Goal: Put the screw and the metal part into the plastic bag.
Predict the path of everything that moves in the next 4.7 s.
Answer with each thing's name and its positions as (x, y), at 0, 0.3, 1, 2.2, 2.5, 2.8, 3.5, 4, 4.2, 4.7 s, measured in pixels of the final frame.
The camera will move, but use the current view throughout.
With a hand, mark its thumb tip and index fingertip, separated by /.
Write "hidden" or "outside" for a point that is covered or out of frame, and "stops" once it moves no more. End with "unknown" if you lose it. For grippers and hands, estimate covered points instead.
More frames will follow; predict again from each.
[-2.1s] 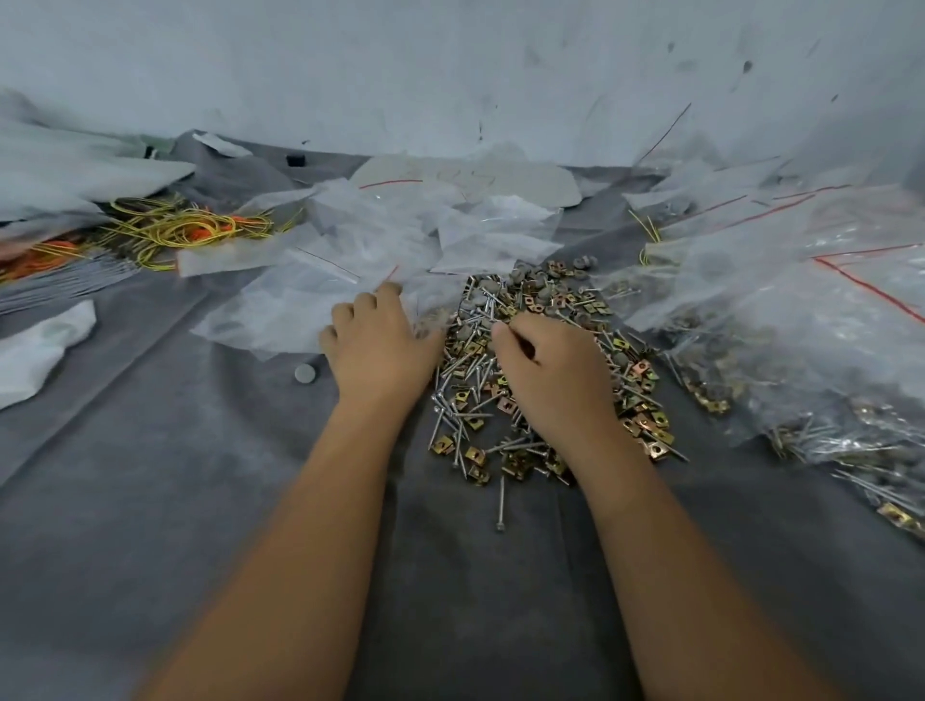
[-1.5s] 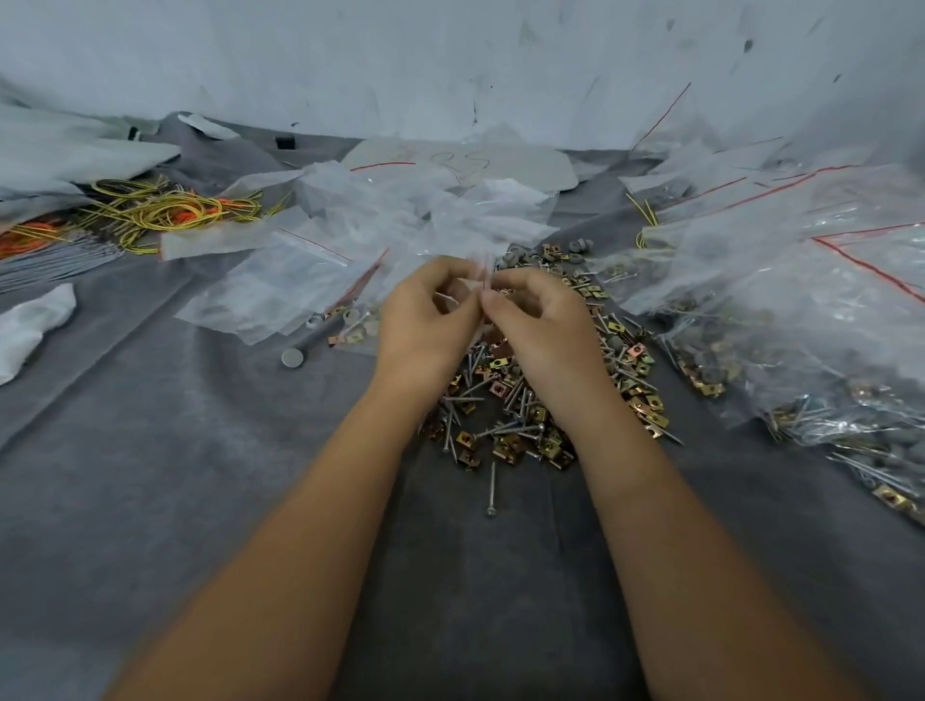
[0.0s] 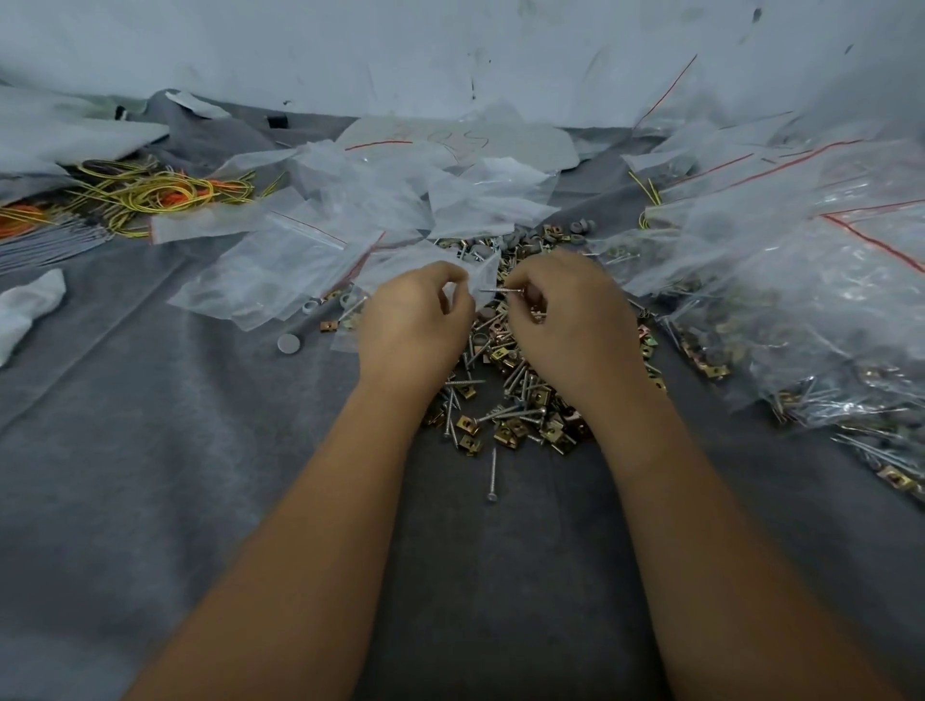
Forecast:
long silver screw: hidden hidden hidden (498, 337) (495, 288) (479, 276) hidden hidden hidden hidden
long silver screw: hidden hidden hidden hidden hidden hidden (503, 344) (488, 276) hidden hidden
left hand: (456, 280)/(466, 278) (480, 295)/(496, 279) (434, 283)/(450, 274) (441, 277)/(456, 266) (434, 272)/(445, 263) (451, 277)/(462, 270) (411, 263)/(427, 248) (461, 280)/(477, 272) (421, 261)/(435, 245) (439, 278)/(456, 269)
right hand: (517, 290)/(512, 286) (511, 301)/(502, 292) (474, 350)/(469, 331) (499, 335)/(493, 333) (505, 288)/(498, 288) (497, 288)/(480, 248) (498, 345)/(502, 350) (502, 287)/(488, 258) (543, 283)/(516, 273) (518, 318)/(506, 320)

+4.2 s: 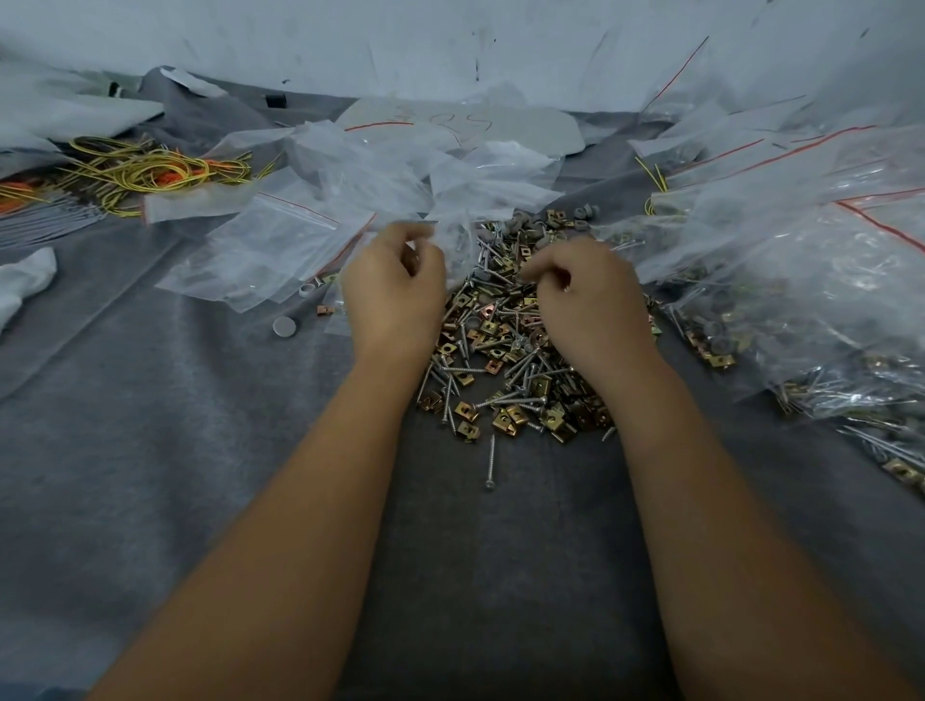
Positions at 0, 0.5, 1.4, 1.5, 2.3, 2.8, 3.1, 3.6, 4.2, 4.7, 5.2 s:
small clear zip bag: (409, 249) (405, 257) (405, 256) (405, 254) (408, 256) (406, 257) (405, 255) (406, 257) (406, 256) (407, 251) (415, 228)
long silver screw: hidden hidden hidden hidden hidden hidden (498, 342) (512, 270) (486, 256) hidden hidden
left hand: (420, 242)/(435, 227) (438, 261)/(456, 252) (442, 255)/(458, 246) (438, 253)/(455, 244) (450, 259)/(468, 244) (446, 257)/(467, 242) (440, 257)/(461, 241) (448, 258)/(466, 245) (452, 260)/(473, 247) (429, 257)/(455, 250) (410, 225)/(434, 214)
right hand: (546, 268)/(518, 257) (520, 303)/(507, 306) (528, 268)/(508, 243) (515, 297)/(507, 291) (534, 245)/(524, 248) (541, 281)/(507, 277) (500, 334)/(493, 323) (518, 267)/(509, 261) (515, 263)/(492, 248) (499, 278)/(483, 273) (481, 305)/(477, 295)

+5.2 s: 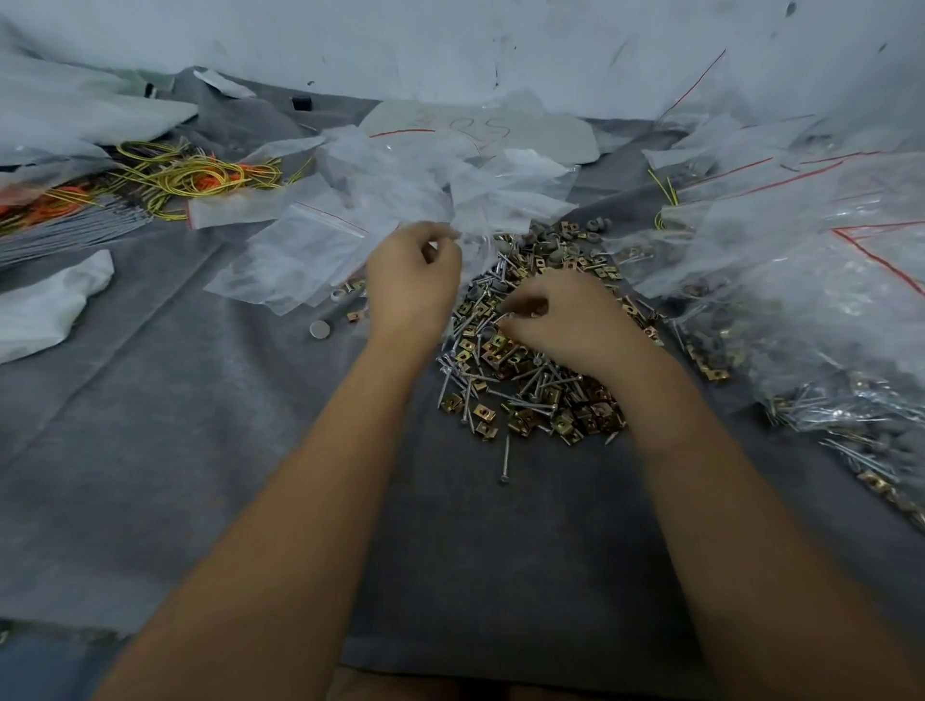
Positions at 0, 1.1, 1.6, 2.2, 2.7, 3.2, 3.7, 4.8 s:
small clear zip bag: (441, 246) (428, 265) stops
left hand: (437, 244)/(458, 232) (455, 278)/(472, 270) (459, 279)/(476, 275) (481, 279)/(486, 263) (473, 275)/(481, 262) (476, 277)/(489, 265) (477, 279)/(488, 270) (470, 271)/(480, 265)
right hand: (499, 318)/(495, 307) (537, 304)/(519, 298) (537, 299)/(540, 307) (538, 273)/(532, 262) (559, 307)/(542, 300) (549, 307)/(540, 304) (533, 312)/(537, 309) (560, 320)/(544, 317)

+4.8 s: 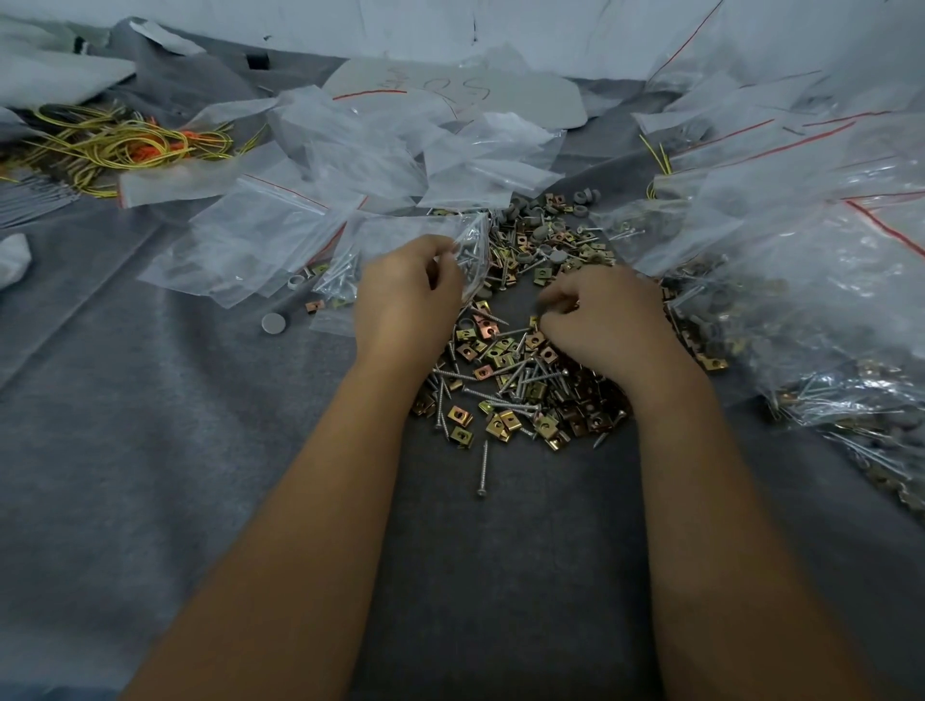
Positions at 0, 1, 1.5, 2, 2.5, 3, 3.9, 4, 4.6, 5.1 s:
brass metal clip: hidden hidden hidden hidden hidden hidden hidden (524, 298) (508, 265) hidden
left hand: (442, 252)/(454, 245) (446, 258)/(459, 249) (445, 253)/(466, 243) (441, 254)/(462, 245) (446, 257)/(461, 248) (433, 251)/(454, 238) (434, 253)/(456, 240) (436, 254)/(459, 242) (457, 258)/(476, 252) (429, 248)/(455, 241)
right hand: (544, 306)/(526, 302) (544, 278)/(532, 265) (500, 254)/(503, 200) (533, 313)/(518, 316) (521, 274)/(517, 255) (530, 261)/(501, 250) (513, 303)/(513, 306) (524, 291)/(516, 288) (500, 266)/(483, 236) (502, 295)/(465, 290)

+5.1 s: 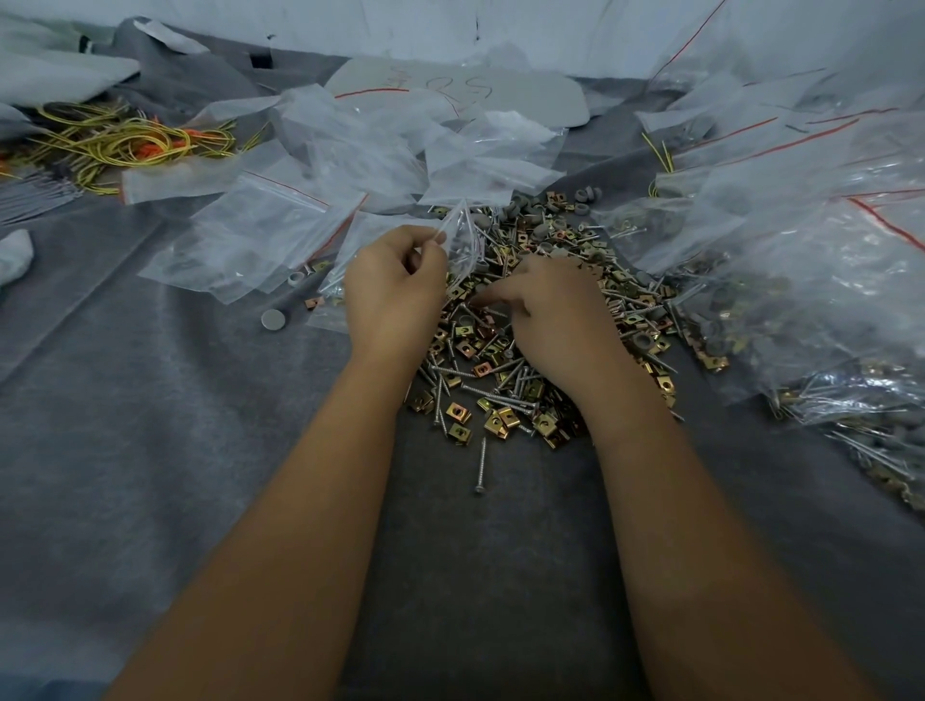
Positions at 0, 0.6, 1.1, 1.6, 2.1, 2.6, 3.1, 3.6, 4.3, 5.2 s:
left hand: (429, 245)/(454, 238) (432, 246)/(458, 242) (435, 249)/(461, 246) (447, 252)/(468, 247) (437, 251)/(462, 248) (433, 245)/(457, 243) (450, 247)/(470, 240) (439, 248)/(464, 243) (438, 253)/(463, 240) (426, 245)/(449, 234)
right hand: (502, 293)/(464, 287) (523, 292)/(478, 276) (483, 296)/(478, 284) (514, 264)/(499, 253) (499, 251)/(482, 239) (470, 322)/(459, 312) (500, 254)/(497, 247) (608, 277)/(623, 296) (610, 284)/(588, 267) (597, 283)/(583, 277)

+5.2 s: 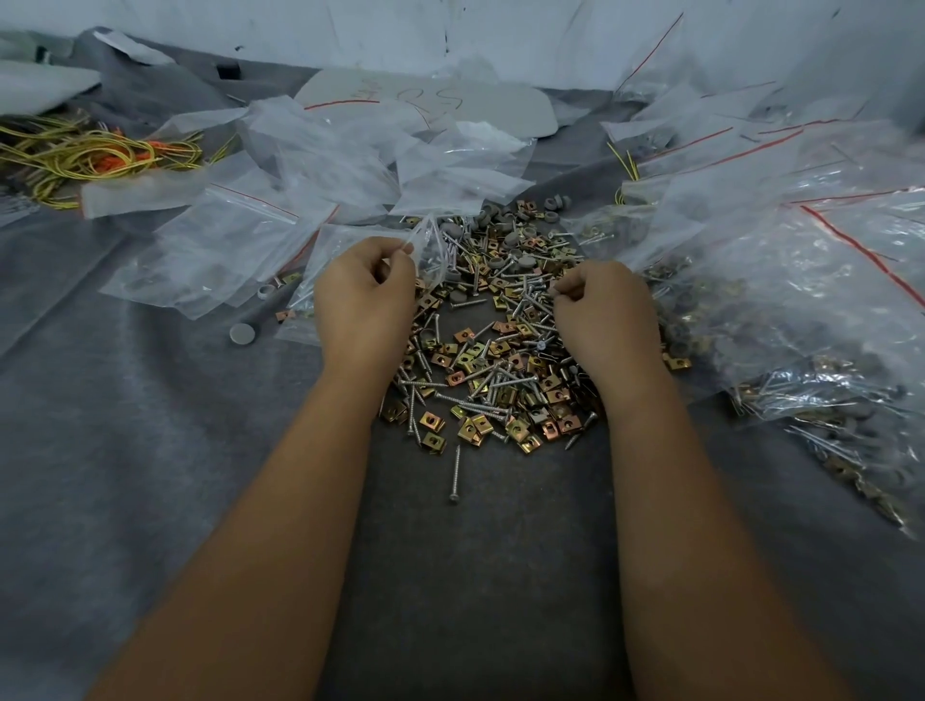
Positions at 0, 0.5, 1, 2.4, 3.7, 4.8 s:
round gray cap: (554, 290) (431, 277) hidden hidden hidden hidden
left hand: (396, 255)/(419, 244) (401, 253)/(422, 243) (384, 256)/(408, 242) (409, 261)/(432, 254) (415, 262)/(431, 262) (400, 252)/(417, 243)
right hand: (566, 289)/(553, 283) (447, 268)/(436, 252) (492, 217)/(493, 217) (519, 272)/(510, 287) (475, 301)/(486, 283) (519, 269)/(501, 264)

